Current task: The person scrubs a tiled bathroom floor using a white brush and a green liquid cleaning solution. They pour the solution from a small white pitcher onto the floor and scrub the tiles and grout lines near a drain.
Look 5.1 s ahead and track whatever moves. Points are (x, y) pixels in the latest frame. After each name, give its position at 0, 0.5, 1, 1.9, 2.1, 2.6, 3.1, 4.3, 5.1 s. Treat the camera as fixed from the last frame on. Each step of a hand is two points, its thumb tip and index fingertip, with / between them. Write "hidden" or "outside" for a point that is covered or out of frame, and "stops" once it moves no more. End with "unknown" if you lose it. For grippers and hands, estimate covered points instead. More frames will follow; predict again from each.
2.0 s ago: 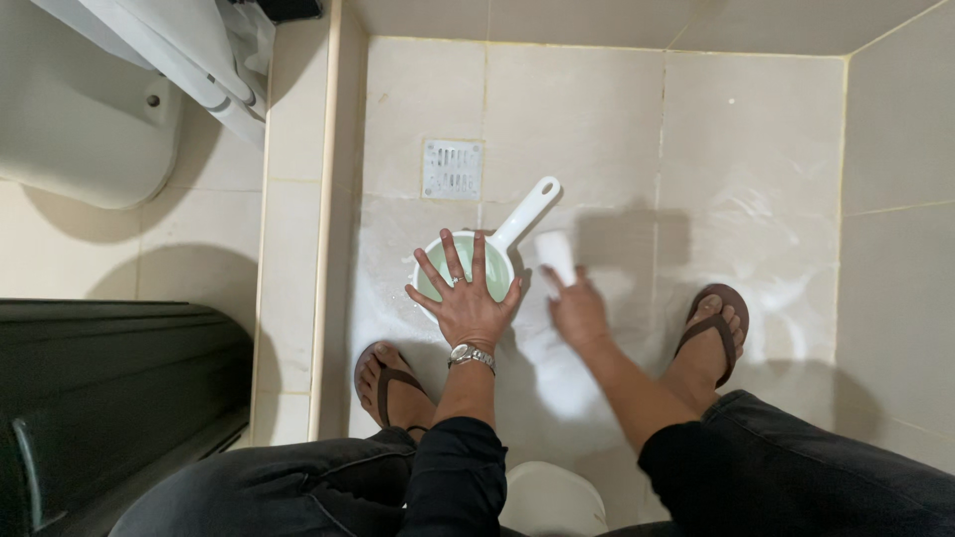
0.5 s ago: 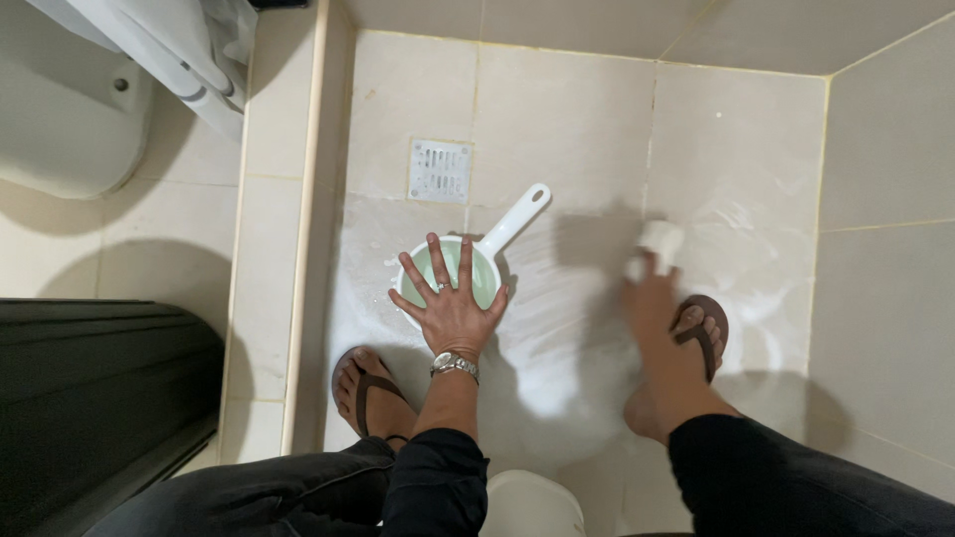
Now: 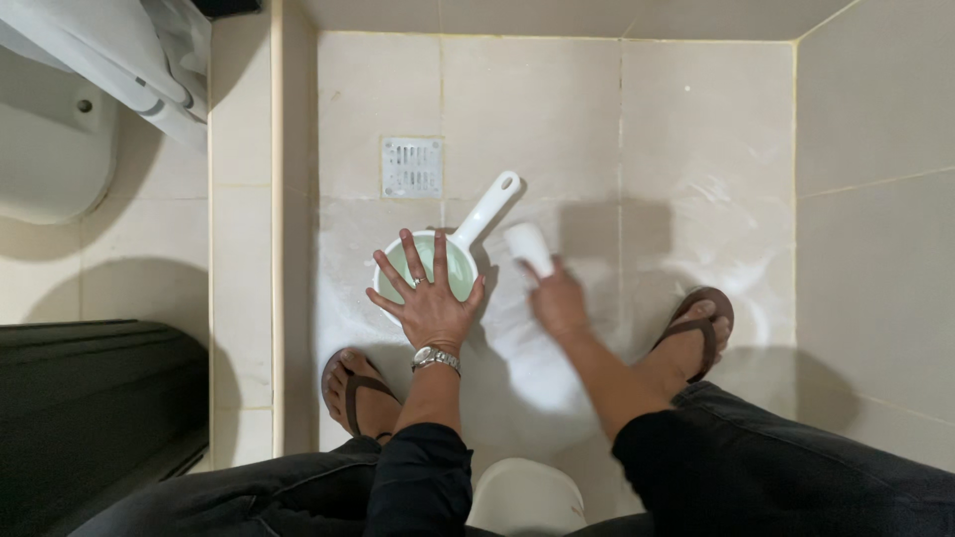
white scrub brush: (531, 252) (626, 239) (519, 265) (502, 268) (508, 271) (668, 245) (644, 196) (724, 206) (752, 190)
right hand: (535, 288)/(524, 258) (600, 269)/(614, 240) (519, 302)/(508, 272) (490, 282)/(508, 276) (503, 291)/(515, 283) (631, 269)/(652, 245) (637, 231)/(648, 227) (683, 233)/(707, 207) (716, 215)/(736, 188)

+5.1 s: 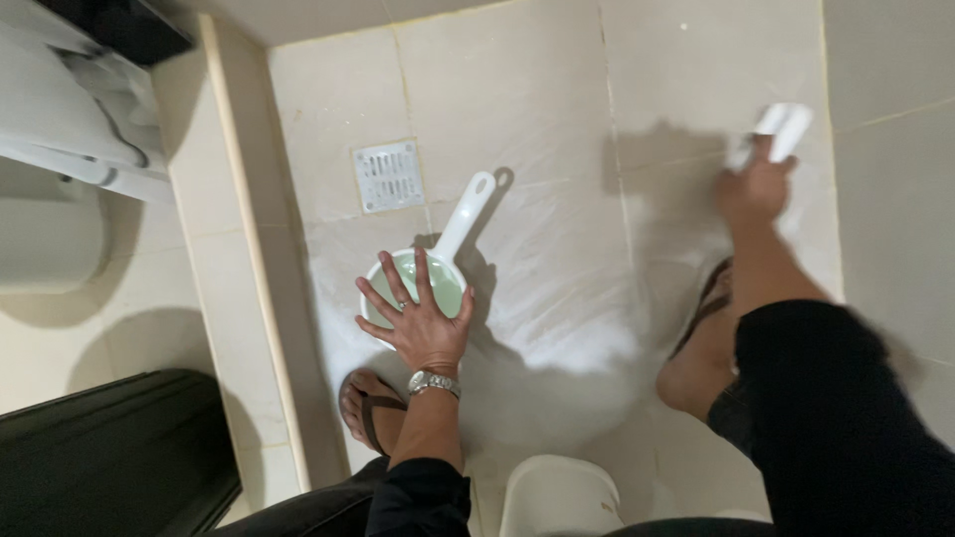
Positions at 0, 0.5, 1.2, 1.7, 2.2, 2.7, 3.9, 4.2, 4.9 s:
white scrub brush: (774, 137) (514, 289) outside (650, 227) (746, 185) (796, 142) (820, 234) (670, 153) (822, 174)
left hand: (472, 288)/(415, 250) (463, 291)/(415, 253) (473, 300)/(416, 260) (473, 303)/(419, 263) (469, 301)/(418, 257) (460, 305)/(410, 262) stops
right hand: (735, 173)/(755, 137) (526, 321)/(503, 302) (792, 81)/(779, 5) (663, 266)/(642, 237) (718, 231)/(723, 210) (769, 189)/(774, 148) (777, 253)/(806, 231) (659, 199)/(649, 164) (784, 212)/(804, 178)

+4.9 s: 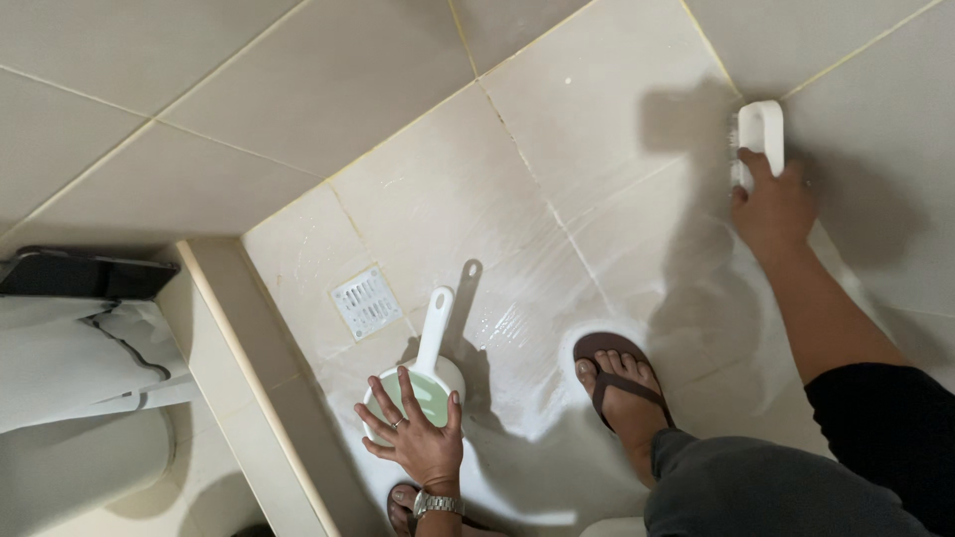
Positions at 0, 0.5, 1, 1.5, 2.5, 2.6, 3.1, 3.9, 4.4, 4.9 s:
white scrub brush: (758, 143) (510, 328) (739, 148) (520, 325) (574, 209) (535, 280) (719, 146) (675, 154) (527, 311) (805, 221)
right hand: (739, 190)/(744, 152) (555, 347)/(512, 349) (720, 192)/(724, 157) (556, 344)/(525, 342) (568, 226)/(593, 215) (537, 297)/(529, 250) (708, 191)/(708, 161) (672, 199)/(669, 171) (525, 329)/(528, 304) (787, 262)/(790, 230)

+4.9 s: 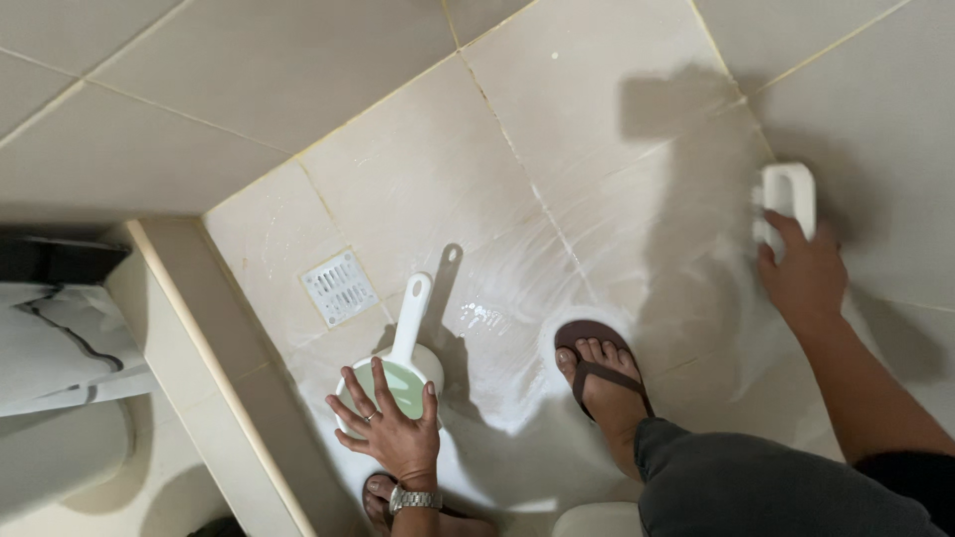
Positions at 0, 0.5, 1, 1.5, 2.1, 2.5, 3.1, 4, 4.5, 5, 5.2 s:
white scrub brush: (786, 204) (572, 112) (563, 62) (623, 255) (740, 137) (745, 179) (692, 231) (677, 116) (836, 291) (541, 289) (629, 238)
right hand: (766, 246)/(771, 213) (579, 158)/(560, 128) (585, 102)/(571, 76) (632, 302)/(615, 272) (731, 189)/(729, 152) (724, 202)/(732, 166) (689, 267)/(679, 234) (673, 154)/(657, 117) (800, 311)/(821, 281) (570, 326)/(530, 300) (646, 268)/(616, 244)

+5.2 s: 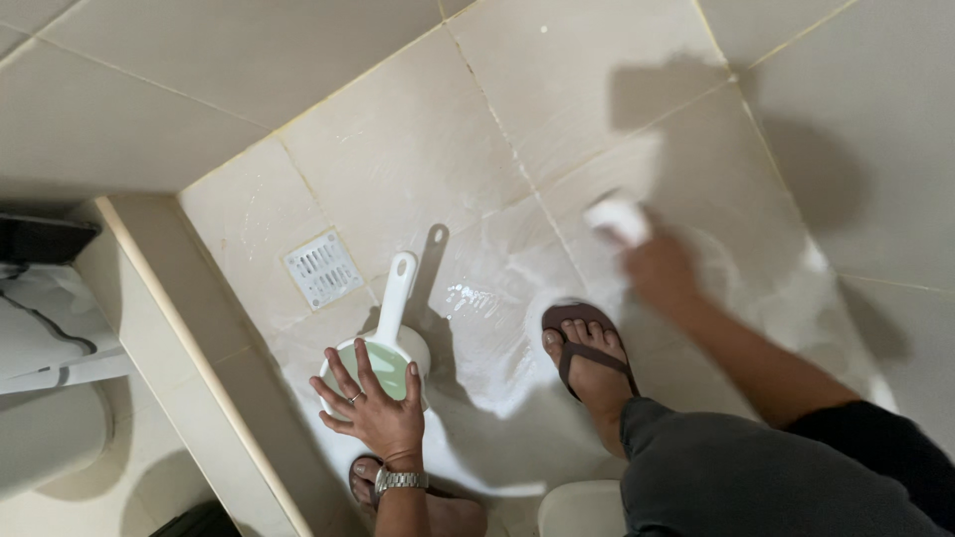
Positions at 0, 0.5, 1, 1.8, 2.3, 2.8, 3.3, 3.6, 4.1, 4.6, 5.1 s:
white scrub brush: (618, 219) (546, 165) (686, 180) (558, 219) (650, 174) (640, 179) (647, 182) (645, 179) (644, 181) (643, 183) (537, 248)
white long-handled pitcher: (375, 370) (375, 370) (375, 370) (421, 335) (437, 339) (415, 324) (442, 285) (440, 225) (441, 212) (435, 214) (426, 226)
left hand: (412, 364)/(356, 343) (415, 361)/(360, 340) (416, 360)/(361, 339) (439, 347)/(377, 315) (403, 342)/(377, 290) (419, 408)/(426, 420) (487, 353)/(498, 363) (494, 293)/(494, 319) (496, 276)/(496, 297) (492, 277)/(492, 294) (473, 291)/(485, 299)
right hand: (633, 250)/(604, 226) (529, 176)/(550, 166) (682, 217)/(672, 178) (571, 244)/(560, 210) (648, 208)/(635, 175) (638, 212)/(626, 181) (643, 214)/(632, 183) (641, 211)/(631, 181) (639, 214)/(631, 180) (639, 213)/(629, 182) (551, 271)/(534, 262)

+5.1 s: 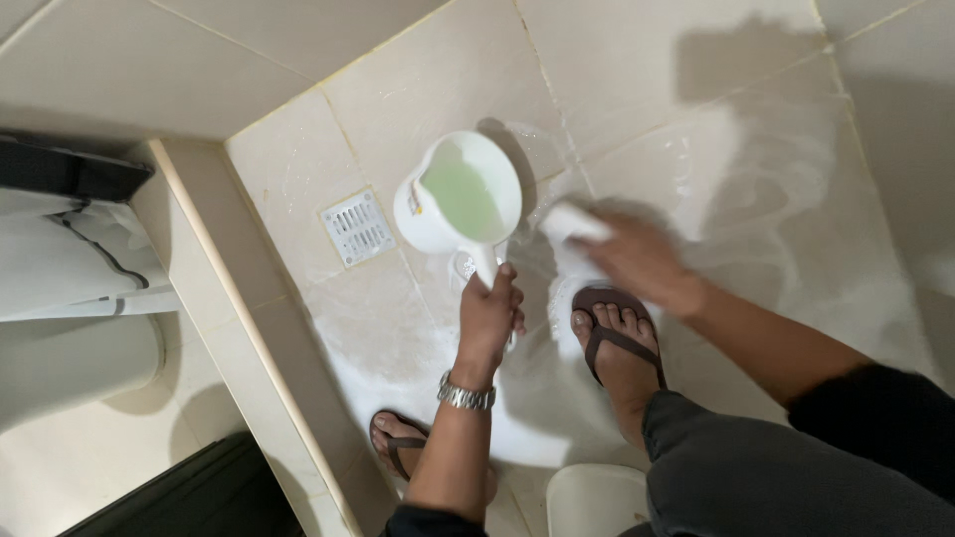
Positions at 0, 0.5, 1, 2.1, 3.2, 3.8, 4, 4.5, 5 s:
white scrub brush: (575, 227) (619, 67) (630, 113) (668, 74) (535, 244) (706, 125) (522, 236) (584, 92) (436, 176)
white long-handled pitcher: (460, 195) (463, 273) (437, 344) stops
left hand: (502, 267)/(514, 276) (483, 352)/(506, 355) (425, 331)/(376, 305) (479, 352)/(424, 308) (499, 349)/(442, 302) (503, 346)/(446, 298) stops
right hand: (587, 252)/(570, 242) (621, 114)/(606, 85) (645, 146)/(647, 113) (655, 136)/(684, 87) (551, 256)/(548, 240) (684, 180)/(689, 139) (548, 267)/(524, 245) (614, 120)/(578, 102) (454, 202)/(441, 182)

